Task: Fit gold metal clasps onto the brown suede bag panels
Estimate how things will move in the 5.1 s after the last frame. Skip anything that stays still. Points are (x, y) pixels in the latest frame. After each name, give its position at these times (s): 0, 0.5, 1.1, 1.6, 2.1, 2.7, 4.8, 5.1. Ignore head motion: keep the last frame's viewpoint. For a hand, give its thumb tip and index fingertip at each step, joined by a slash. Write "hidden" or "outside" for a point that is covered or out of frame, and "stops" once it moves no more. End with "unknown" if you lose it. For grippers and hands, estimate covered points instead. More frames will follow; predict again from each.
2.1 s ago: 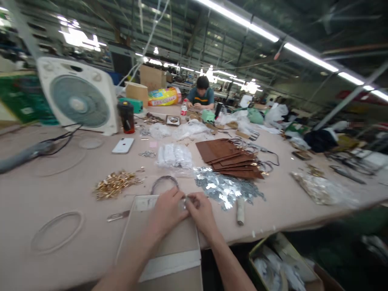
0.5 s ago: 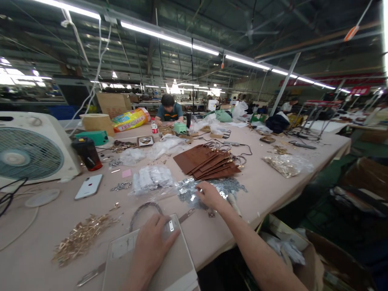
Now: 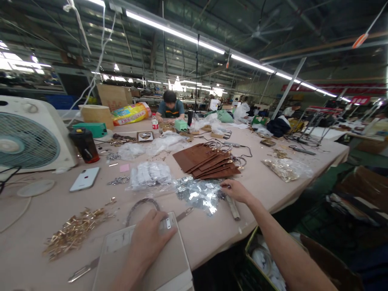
beige bag panel with brown handle: (145, 260) (146, 273) outside (146, 276) (150, 258) (152, 262) outside outside
left hand: (172, 226)/(168, 219) (173, 229)/(169, 221) (117, 256)/(118, 237) (115, 257)/(116, 240) (120, 252)/(119, 240) (120, 254)/(120, 238) (116, 269)/(106, 252) (114, 271)/(104, 253)
right hand: (223, 189)/(220, 188) (214, 203)/(210, 201) (212, 204)/(211, 203) (231, 185)/(228, 183) (235, 185)/(232, 185) (223, 187)/(219, 187) (205, 181)/(207, 181) (113, 243)/(120, 233)

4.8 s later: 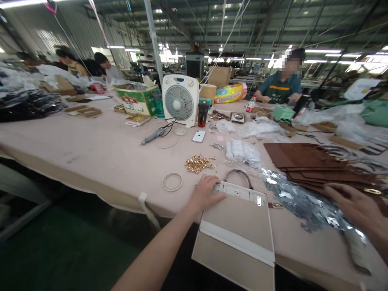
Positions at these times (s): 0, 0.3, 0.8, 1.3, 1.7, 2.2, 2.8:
small silver metal backing plate: hidden (238, 183) (216, 188) (216, 188) (217, 185) (218, 186) (218, 188)
left hand: (226, 197)/(222, 184) (224, 198)/(220, 184) (224, 195)/(218, 184) stops
right hand: (325, 186)/(325, 188) (236, 182)/(234, 179) (216, 185)/(216, 185) (217, 185)/(216, 184) (220, 186)/(218, 185) stops

